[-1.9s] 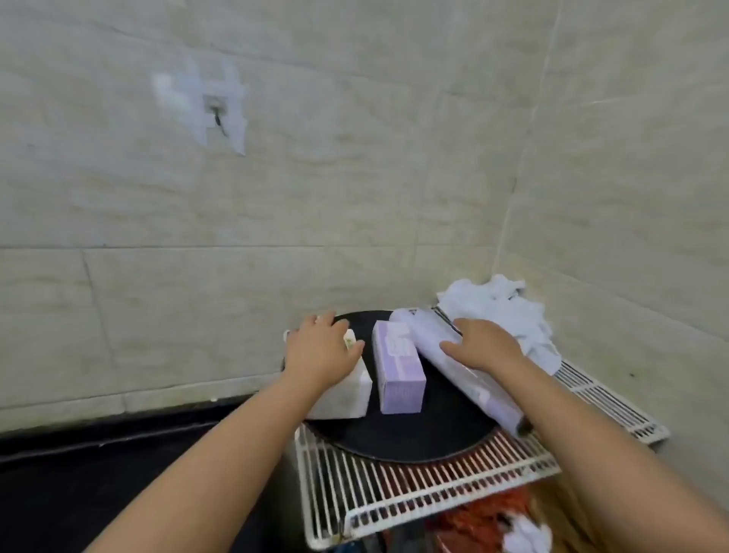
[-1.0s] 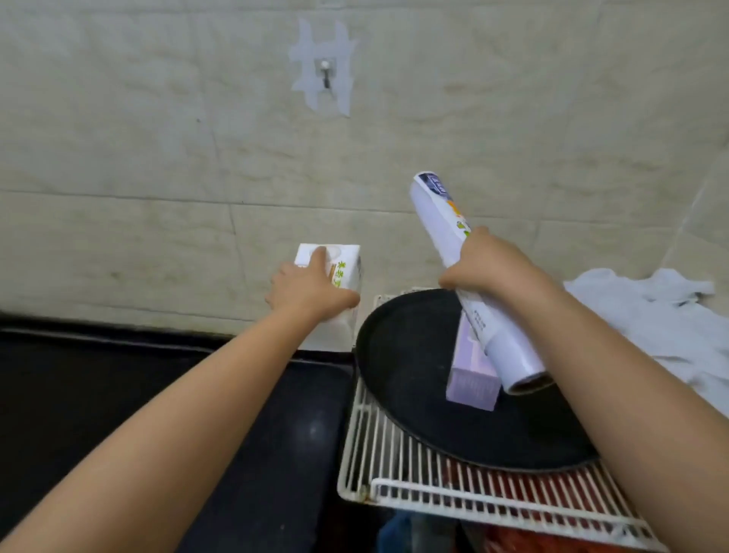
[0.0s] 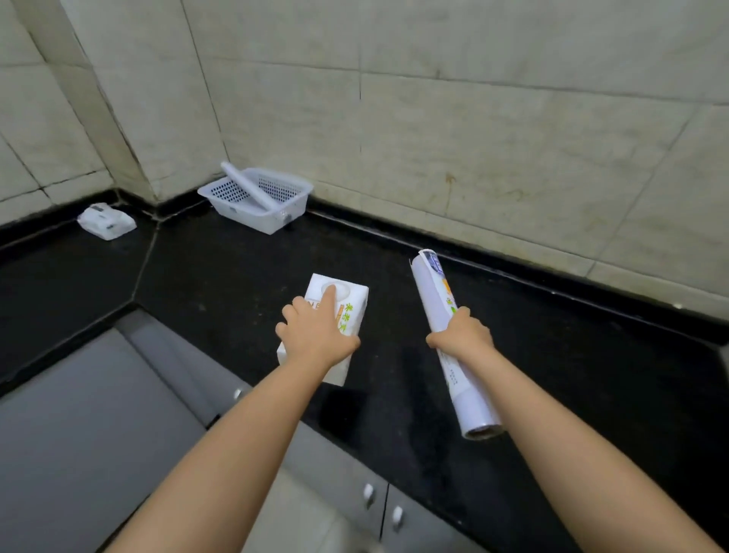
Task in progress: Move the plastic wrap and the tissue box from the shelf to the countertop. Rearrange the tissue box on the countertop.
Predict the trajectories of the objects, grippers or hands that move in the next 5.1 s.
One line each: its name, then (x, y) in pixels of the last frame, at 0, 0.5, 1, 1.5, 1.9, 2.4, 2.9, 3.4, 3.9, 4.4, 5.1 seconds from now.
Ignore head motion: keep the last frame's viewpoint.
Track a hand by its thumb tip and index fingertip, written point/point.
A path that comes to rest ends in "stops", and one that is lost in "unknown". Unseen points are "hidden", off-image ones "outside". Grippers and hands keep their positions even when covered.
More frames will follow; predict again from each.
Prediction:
white tissue pack: (327, 327) (411, 319) (418, 323) stops
thick plastic wrap roll: (453, 344) (508, 379) stops
printed cardboard wrap sleeve: (454, 331) (517, 366) (557, 354) stops
purple and white box: outside outside outside outside outside outside outside (636, 374) (589, 435) (596, 440) (596, 440)
left hand: (355, 331)/(328, 284) (430, 329)/(420, 290) (464, 319)/(460, 299) outside outside outside outside (487, 437)/(460, 396) (447, 388)/(434, 365) (439, 333)/(434, 311) (436, 349)/(425, 303)
right hand: (427, 340)/(456, 321) (488, 371)/(527, 364) (512, 350)/(553, 344) outside outside outside outside (629, 391)/(663, 355) (563, 441)/(611, 419) (527, 358)/(544, 348) (476, 348)/(491, 342)

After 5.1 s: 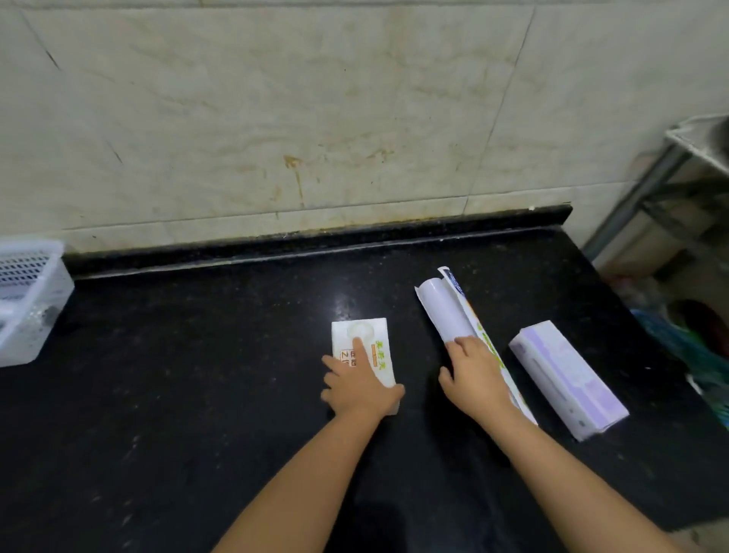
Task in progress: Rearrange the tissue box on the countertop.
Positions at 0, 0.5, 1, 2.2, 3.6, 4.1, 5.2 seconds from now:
white tissue pack: (364, 363) (356, 366) (132, 438) outside hidden hidden outside
thick plastic wrap roll: (467, 353) (467, 353) (467, 353) (467, 353) (467, 353) (478, 367) outside
printed cardboard wrap sleeve: (487, 345) (487, 345) (487, 345) (487, 345) (487, 345) (491, 344) outside
purple and white box: (567, 380) (567, 380) (567, 380) (567, 380) (567, 380) (554, 375) (27, 493)
left hand: (404, 388)/(353, 336) (376, 388)/(340, 336) (163, 448)/(89, 423) outside (424, 388)/(408, 352) (519, 367)/(473, 335) outside
right hand: (445, 362)/(448, 341) (403, 393)/(404, 362) (244, 404)/(250, 369) outside (558, 404)/(572, 384) (545, 387)/(565, 342) (4, 528)/(7, 438)

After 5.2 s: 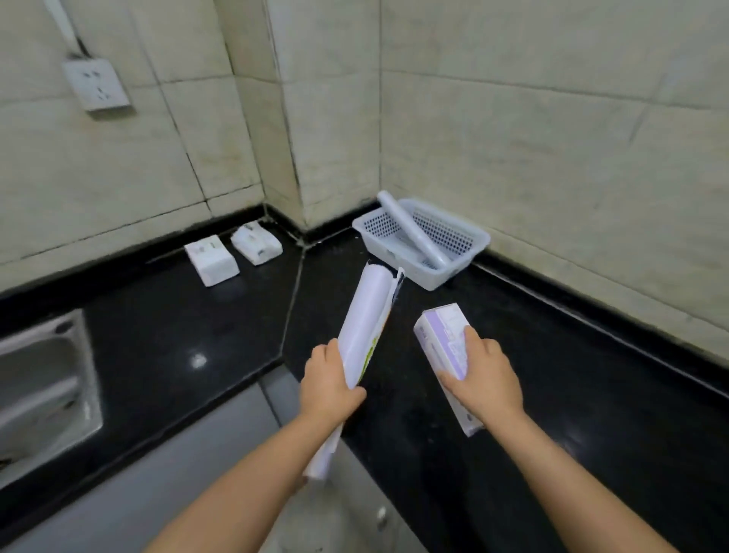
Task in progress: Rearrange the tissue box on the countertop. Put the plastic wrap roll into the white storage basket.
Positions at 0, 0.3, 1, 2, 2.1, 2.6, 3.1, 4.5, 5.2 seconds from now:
thick plastic wrap roll: (351, 363) (257, 312) (309, 288) (314, 279) (314, 280) (316, 281) (317, 286) (397, 176) (396, 233)
printed cardboard wrap sleeve: (372, 348) (274, 301) (321, 283) (326, 281) (327, 281) (329, 285) (332, 291) (314, 280) (315, 300)
purple and white box: (452, 363) (364, 319) (368, 298) (367, 295) (367, 297) (373, 299) stops
left hand: (358, 389)/(338, 351) (267, 330)/(251, 306) (311, 302)/(305, 283) (308, 292)/(307, 278) (310, 292)/(307, 279) (318, 293)/(308, 279) (318, 294)/(305, 288) (346, 237)/(348, 227) (334, 270)/(340, 256)
right hand: (438, 370)/(462, 328) (352, 324)/(375, 291) (357, 300)/(378, 281) (351, 279)/(369, 270) (348, 288)/(368, 274) (355, 289)/(369, 274) (355, 290)/(369, 273) (387, 180)/(403, 159) (371, 259)/(383, 250)

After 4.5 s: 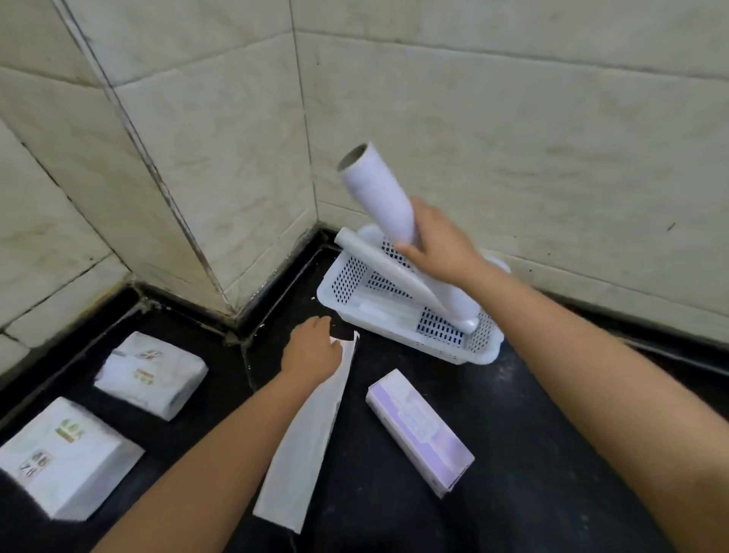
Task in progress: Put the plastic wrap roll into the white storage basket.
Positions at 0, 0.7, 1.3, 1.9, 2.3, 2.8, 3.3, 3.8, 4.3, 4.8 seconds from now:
thick plastic wrap roll: (408, 234) (393, 294) stops
purple and white box: (419, 431) (419, 431) (386, 405) (352, 402) (333, 394) (323, 380) (335, 385) (346, 375) (351, 378) (343, 366)
bundle of clear zip bags with blue seals: hidden hidden hidden hidden (370, 419) (379, 390) (411, 397) (422, 388) (431, 380) (467, 377)
left hand: (335, 340)/(324, 314) (327, 392)/(321, 358) (364, 398)/(348, 379) (362, 453)/(353, 372) (356, 429)/(347, 365) (346, 401)/(331, 340) (357, 424)/(349, 371) (367, 411)/(357, 368) (371, 418)/(362, 373) (356, 411)/(360, 361)
right hand: (393, 243)/(405, 200) (394, 370)/(398, 343) (390, 476)/(403, 389) (399, 406)/(397, 357) (424, 379)/(411, 364) (414, 394)/(397, 392) (388, 380)/(411, 398) (404, 359)/(396, 370) (408, 368)/(408, 360) (480, 367)/(503, 353)

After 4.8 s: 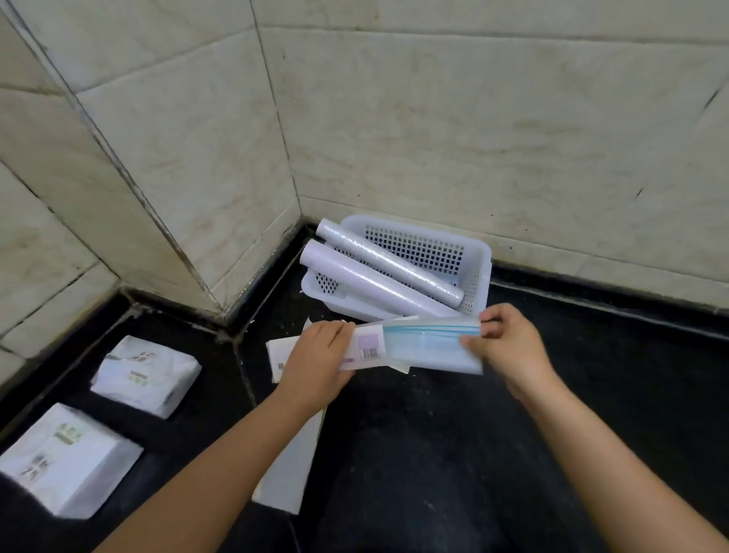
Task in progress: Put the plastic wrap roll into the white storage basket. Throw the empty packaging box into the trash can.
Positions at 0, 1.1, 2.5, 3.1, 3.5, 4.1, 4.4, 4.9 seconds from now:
white tissue pack: (69, 459) (69, 459) (69, 459) (69, 459) (67, 449) (86, 454) (83, 454) (73, 417)
purple and white box: (328, 351) (382, 413) stops
crumpled white tissue pack: (145, 375) (145, 375) (145, 375) (145, 375) (145, 375) (175, 381) (189, 389) (163, 460)
bundle of clear zip bags with blue seals: (433, 345) (388, 307) hidden (381, 303) stops
left hand: (342, 393)/(343, 344) (309, 419)/(307, 381) (66, 496)/(40, 469) (147, 428)/(145, 399) (107, 456)/(53, 444) (97, 491)/(68, 409) (98, 475)/(68, 413) (101, 411)/(40, 387)
right hand: (458, 340)/(477, 325) (410, 320)/(416, 305) (154, 416)/(158, 400) (221, 391)/(224, 363) (159, 418)/(162, 369) (195, 384)/(200, 382) (207, 394)/(213, 388) (212, 502)/(197, 481)

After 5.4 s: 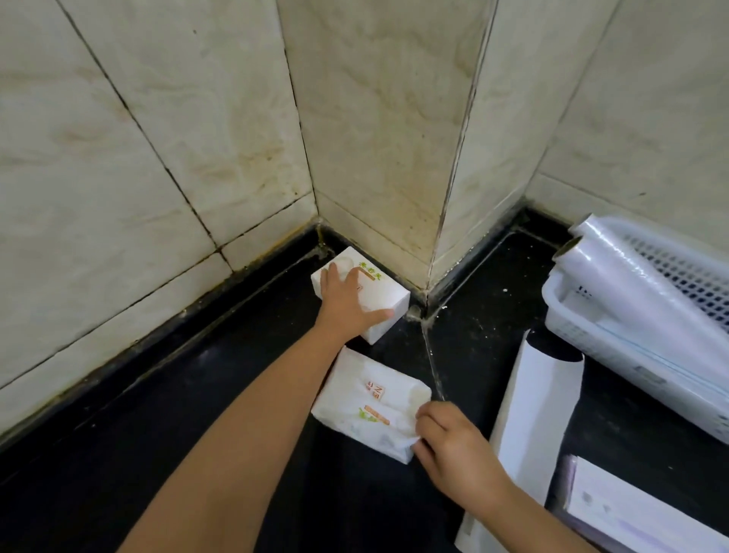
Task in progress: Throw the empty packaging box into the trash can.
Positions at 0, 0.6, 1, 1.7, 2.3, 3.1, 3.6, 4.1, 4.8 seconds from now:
thick plastic wrap roll: (649, 310) (649, 310) (649, 310) (649, 310) (650, 314) (674, 269) (699, 272) (714, 271) (714, 271)
crumpled white tissue pack: (371, 404) (315, 333) stops
thin shiny plastic wrap roll: (658, 285) (658, 285) (658, 285) (658, 285) (658, 285) outside outside outside outside
bundle of clear zip bags with blue seals: (638, 342) (638, 342) (638, 342) (638, 342) (638, 342) (638, 342) (638, 342) (652, 352) (670, 363)
left hand: (389, 307)/(351, 262) (271, 377)/(255, 343) (420, 367)/(420, 337) (590, 323)/(580, 293) (607, 268)/(584, 232) (605, 255)/(589, 221) (623, 251)/(611, 212) (604, 315)/(599, 320) (635, 347)/(630, 341)
right hand: (416, 481)/(417, 458) (342, 367)/(343, 350) (563, 414)/(548, 385) outside/(720, 346) (668, 349)/(660, 325) (668, 290)/(679, 254) (681, 327)/(689, 282) (691, 366)/(680, 339) (701, 384)/(686, 374)

